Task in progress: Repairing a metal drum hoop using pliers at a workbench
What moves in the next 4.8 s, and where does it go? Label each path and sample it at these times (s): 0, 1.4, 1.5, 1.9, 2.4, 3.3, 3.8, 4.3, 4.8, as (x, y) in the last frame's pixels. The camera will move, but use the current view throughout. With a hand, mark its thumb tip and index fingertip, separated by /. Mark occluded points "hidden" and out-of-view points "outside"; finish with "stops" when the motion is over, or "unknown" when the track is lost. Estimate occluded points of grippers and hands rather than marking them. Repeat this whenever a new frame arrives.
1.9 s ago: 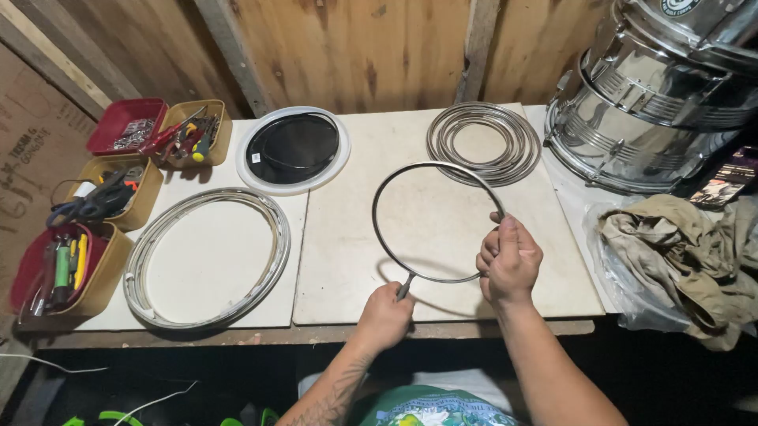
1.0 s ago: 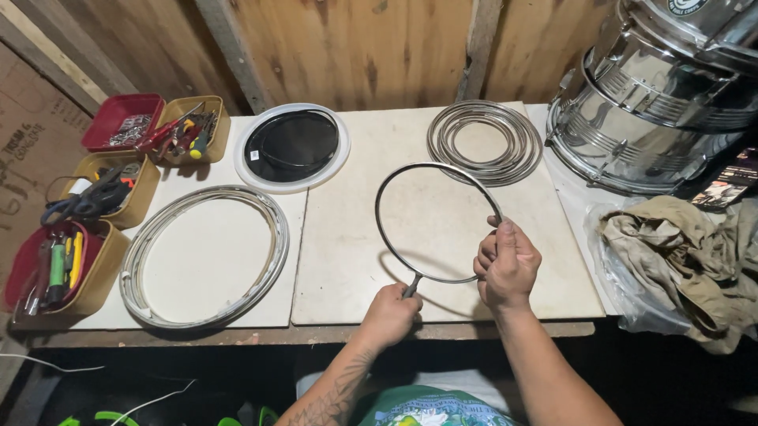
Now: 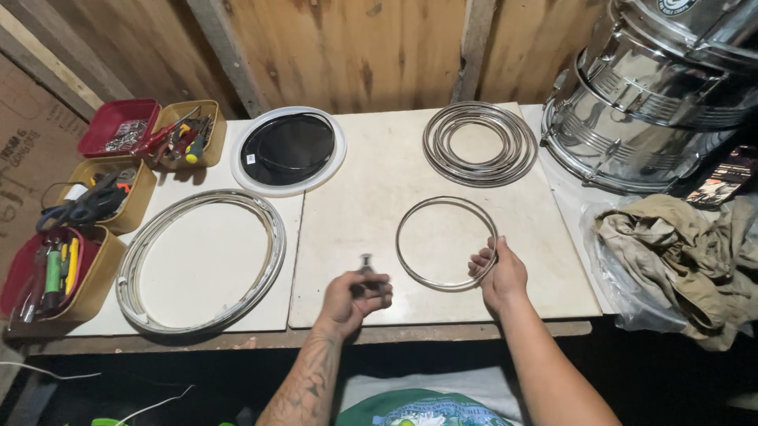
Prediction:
thin metal drum hoop: (448, 243) (443, 245) (442, 244) (442, 244) (449, 207) (427, 213) (427, 216) (441, 212) (431, 216)
small metal pliers: (367, 273) (361, 275) (360, 274) (362, 274) (391, 291) (404, 285) stops
left hand: (366, 278)/(381, 277) (362, 288)/(371, 286) (362, 288)/(370, 286) (363, 281)/(374, 285) (394, 311)/(402, 303) (414, 308)/(423, 301) (414, 307)/(422, 304) (413, 310)/(422, 310) (421, 303)/(423, 307)
right hand: (503, 238)/(489, 242) (496, 246)/(485, 246) (497, 247)/(484, 246) (495, 246)/(485, 243) (513, 202)/(498, 208) (498, 219)/(479, 222) (498, 223)/(479, 226) (512, 215)/(494, 218) (499, 226)/(480, 229)

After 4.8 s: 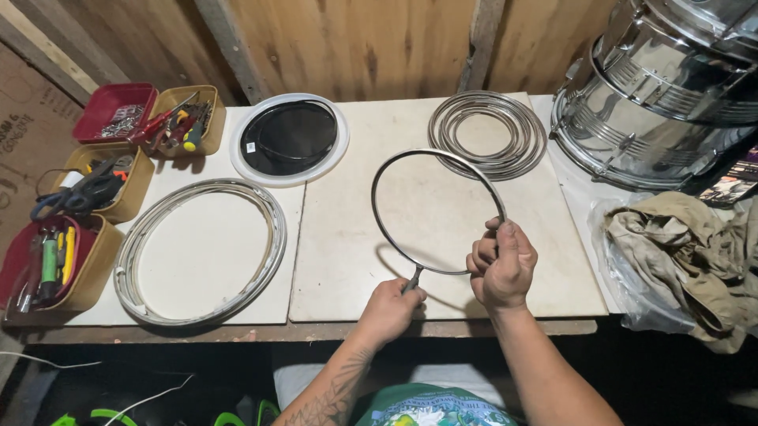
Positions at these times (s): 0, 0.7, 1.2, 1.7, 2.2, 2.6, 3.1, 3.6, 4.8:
left hand: (425, 300)/(427, 303) (424, 305)/(431, 299) (414, 303)/(420, 305) (403, 307)/(411, 300) (410, 306)/(416, 305) (408, 307)/(416, 303) (410, 304)/(421, 298) (416, 307)/(423, 303) (419, 306)/(426, 304)
right hand: (509, 223)/(489, 226) (509, 218)/(490, 219) (515, 214)/(495, 222) (524, 207)/(500, 210) (515, 212)/(490, 219) (526, 205)/(504, 209) (517, 211)/(492, 217) (510, 217)/(486, 219) (519, 213)/(495, 215)

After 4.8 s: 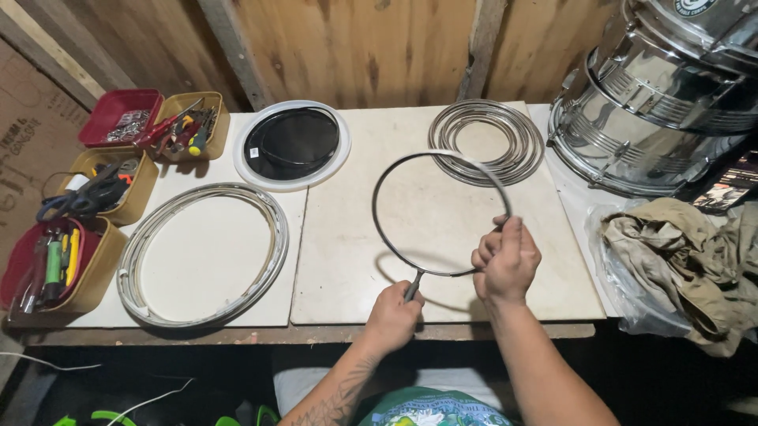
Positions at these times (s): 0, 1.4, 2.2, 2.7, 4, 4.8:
right hand: (518, 217)/(495, 219) (526, 213)/(503, 222) (522, 216)/(500, 224) (529, 212)/(505, 226) (508, 227)/(489, 246) (534, 208)/(512, 225)

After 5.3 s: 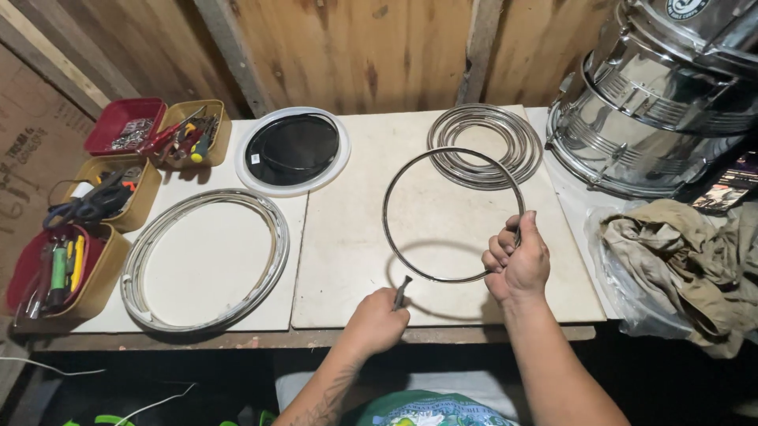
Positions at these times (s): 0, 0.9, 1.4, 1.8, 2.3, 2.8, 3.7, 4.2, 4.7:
thin metal drum hoop: (454, 214) (449, 226) (443, 231) (423, 249) (402, 237) (404, 253) (424, 260) (425, 257) (438, 224)
small metal pliers: (400, 292) (398, 288) (399, 293) (393, 286) (393, 286) (393, 286) (393, 287) (370, 290) (381, 306)
left hand: (399, 313)/(403, 317) (421, 287)/(414, 273) (418, 292)/(411, 280) (361, 230)/(366, 231) (334, 232)/(337, 222) (340, 238)/(344, 230) (417, 319)/(383, 272) (371, 321)/(361, 282) (393, 322)/(373, 325)
right hand: (534, 210)/(513, 225) (520, 222)/(503, 233) (511, 226)/(494, 235) (492, 223)/(470, 230) (447, 287)/(454, 240) (454, 281)/(452, 248) (468, 245)/(471, 236) (455, 227)/(453, 221) (489, 198)/(478, 207)

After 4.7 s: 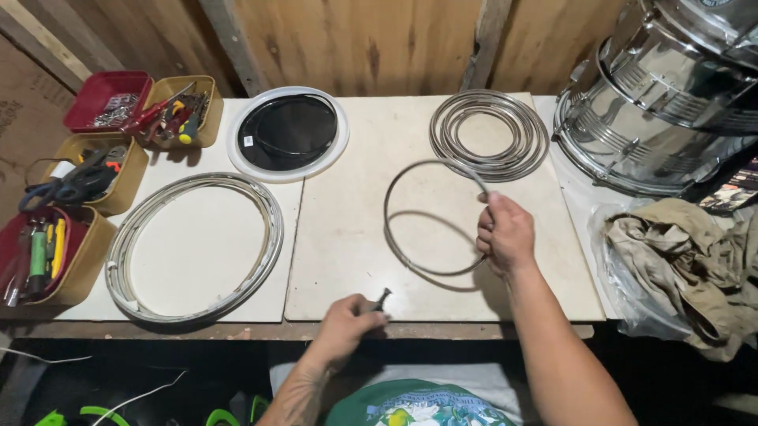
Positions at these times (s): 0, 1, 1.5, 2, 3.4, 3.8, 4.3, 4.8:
thin metal drum hoop: (438, 218) (449, 216) (452, 218) (459, 217) (461, 217) (457, 215) (458, 213) (454, 209)
small metal pliers: (378, 302) (399, 286) (399, 286) (399, 286) (405, 289) (411, 290) (407, 290) (413, 287)
left hand: (388, 317)/(368, 319) (403, 310)/(415, 302) (409, 306)/(412, 310) (405, 316)/(416, 312) (407, 314)/(420, 306) (412, 319)/(424, 317) (409, 310)/(418, 306) (419, 312)/(429, 308)
right hand: (493, 193)/(481, 202) (527, 206)/(508, 209) (527, 207)/(508, 211) (536, 202)/(515, 211) (537, 205)/(517, 213) (535, 206)/(512, 214) (536, 205)/(515, 213) (536, 209)/(511, 217)

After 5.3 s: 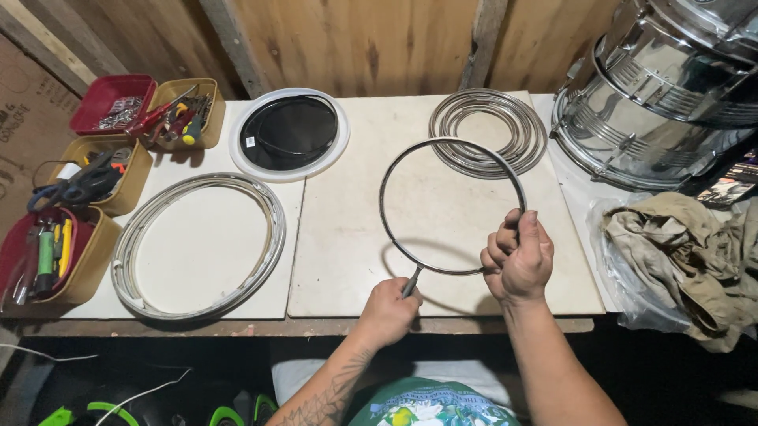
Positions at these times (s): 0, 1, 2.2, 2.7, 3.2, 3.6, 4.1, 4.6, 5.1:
left hand: (415, 303)/(421, 306) (419, 306)/(428, 306) (408, 305)/(412, 305) (411, 309)/(422, 303) (405, 301)/(414, 301) (417, 308)/(427, 304) (413, 303)/(420, 300) (422, 307)/(431, 307) (399, 289)/(405, 291)

